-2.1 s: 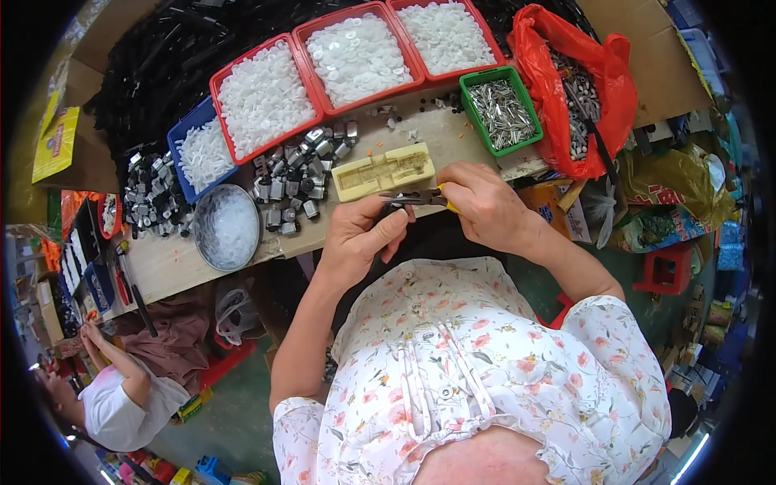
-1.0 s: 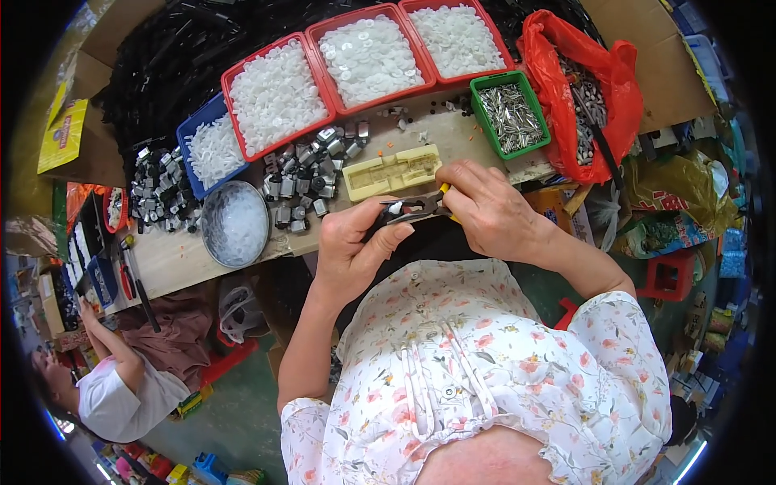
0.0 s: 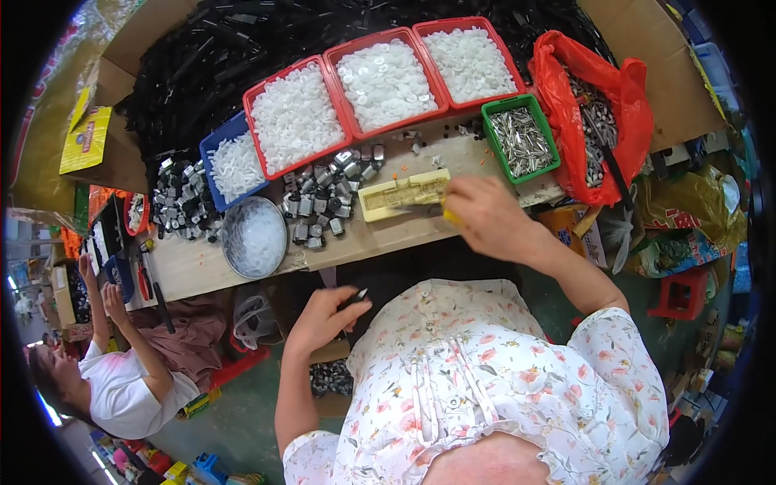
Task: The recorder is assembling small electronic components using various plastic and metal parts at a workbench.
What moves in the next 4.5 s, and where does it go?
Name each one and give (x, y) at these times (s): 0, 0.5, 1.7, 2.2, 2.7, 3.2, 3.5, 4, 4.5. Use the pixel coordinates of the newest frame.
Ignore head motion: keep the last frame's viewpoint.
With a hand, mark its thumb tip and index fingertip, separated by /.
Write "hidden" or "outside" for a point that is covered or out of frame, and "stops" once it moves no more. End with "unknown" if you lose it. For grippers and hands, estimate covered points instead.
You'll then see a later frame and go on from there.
yellow-handled pliers: (436, 210) (455, 165) (441, 156) stops
long black plastic housing: hidden hidden (427, 177) (421, 189) (410, 192) (407, 192) (399, 195) (419, 190) (411, 193)
small silver motor: hidden hidden hidden hidden hidden hidden hidden (325, 207) (370, 200)
left hand: (366, 306)/(363, 307) (316, 196)/(318, 183) (410, 199)/(411, 191) (412, 212)/(418, 190) (409, 219)/(416, 190) (411, 218)/(415, 195) (371, 218)/(364, 197) (334, 220)/(323, 193) (375, 212)/(364, 186)
right hand: (459, 221)/(454, 211) (479, 180)/(472, 172) (453, 196)/(441, 168) (453, 198)/(442, 186) (454, 204)/(442, 191) (450, 196)/(439, 187) (431, 192)/(425, 183) (344, 212)/(340, 196) (385, 215)/(376, 199)

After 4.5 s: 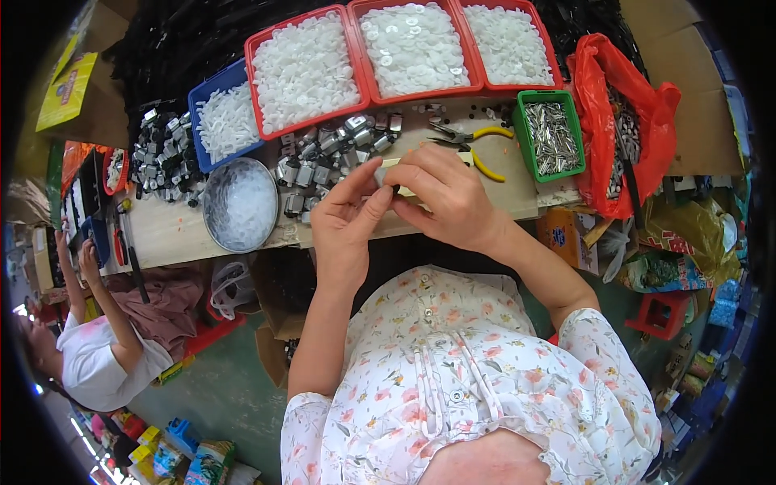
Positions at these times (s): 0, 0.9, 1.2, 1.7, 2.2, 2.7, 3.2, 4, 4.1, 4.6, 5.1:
long black plastic housing: (426, 173) (408, 176) (408, 176) (418, 172) stops
small white plastic gear: hidden hidden hidden hidden hidden (322, 59) (386, 122) (409, 141) (420, 145) (424, 165) (414, 172)
thin metal pin: hidden hidden hidden hidden hidden (553, 130) (439, 142) (421, 149) (425, 149) (424, 160) (413, 164)
left hand: (387, 191)/(376, 159) (365, 194)/(361, 175) (378, 195)/(384, 175) (381, 195)/(383, 174) (330, 86)/(338, 83) (332, 75)/(335, 71) (376, 118)/(377, 113) (402, 146)/(398, 138) (406, 149)/(401, 139) (416, 167)/(413, 153) (416, 199)/(404, 166)
right hand: (397, 196)/(392, 178) (400, 186)/(402, 168) (400, 186)/(401, 166) (431, 177)/(431, 156) (557, 138)/(560, 131) (559, 134)/(561, 131) (455, 146)/(463, 141) (431, 157)/(438, 152) (432, 158)/(439, 152) (434, 167)/(435, 156) (427, 177)/(426, 169)

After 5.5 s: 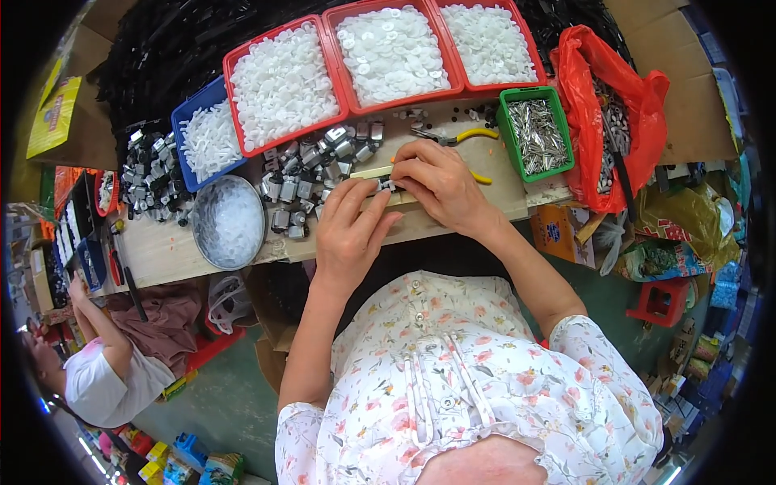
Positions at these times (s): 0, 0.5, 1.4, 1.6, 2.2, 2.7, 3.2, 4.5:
flat white plastic gear: hidden hidden hidden hidden (378, 59) (402, 123) (397, 140) (397, 181)
thin metal pin: hidden hidden hidden hidden (502, 122) (404, 133) (399, 149) (398, 179)
left hand: (391, 217)/(385, 193) (390, 209)/(390, 190) (400, 131)/(394, 124) (378, 91)/(381, 89) (380, 72)/(382, 73) (391, 127)/(390, 116) (386, 144)/(386, 131) (389, 206)/(380, 180)
right hand: (403, 184)/(400, 176) (401, 183)/(398, 174) (546, 133)/(546, 124) (538, 129)/(540, 124) (512, 124)/(515, 116) (410, 138)/(418, 139) (402, 153)/(409, 158) (411, 188)/(411, 179)

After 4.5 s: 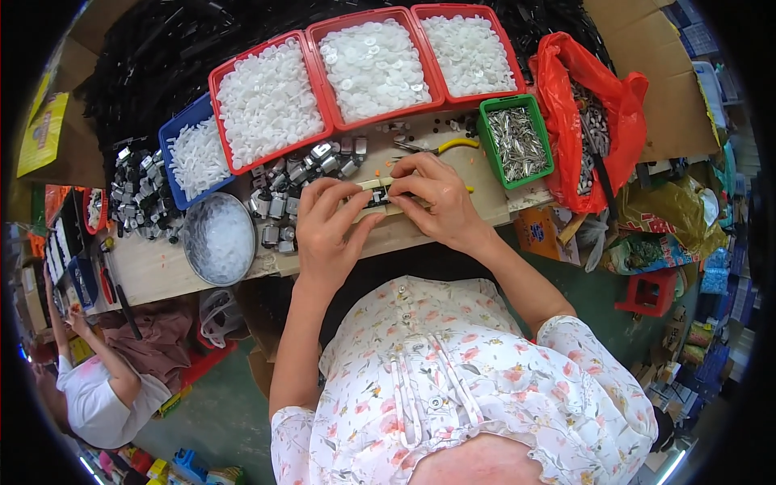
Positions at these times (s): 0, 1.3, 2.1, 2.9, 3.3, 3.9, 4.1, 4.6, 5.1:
white plastic gear: hidden hidden (436, 31) (426, 134) (412, 158) (403, 168) stops
thin metal pin: hidden hidden hidden (439, 130) (416, 151) (405, 160) stops
left hand: (376, 218)/(367, 192) (366, 230)/(375, 204) (425, 38)/(429, 40) (415, 127)/(418, 124) (405, 151)/(407, 148) (395, 163)/(396, 159) (395, 164)/(394, 158) (400, 165)/(400, 157) (396, 172)/(395, 163)
right hand: (397, 199)/(397, 190) (459, 170)/(455, 155) (512, 137)/(513, 128) (453, 141)/(447, 130) (432, 159)/(425, 148) (424, 167)/(416, 155) (420, 168)/(412, 156) (424, 168)/(417, 159) (420, 170)/(415, 162)

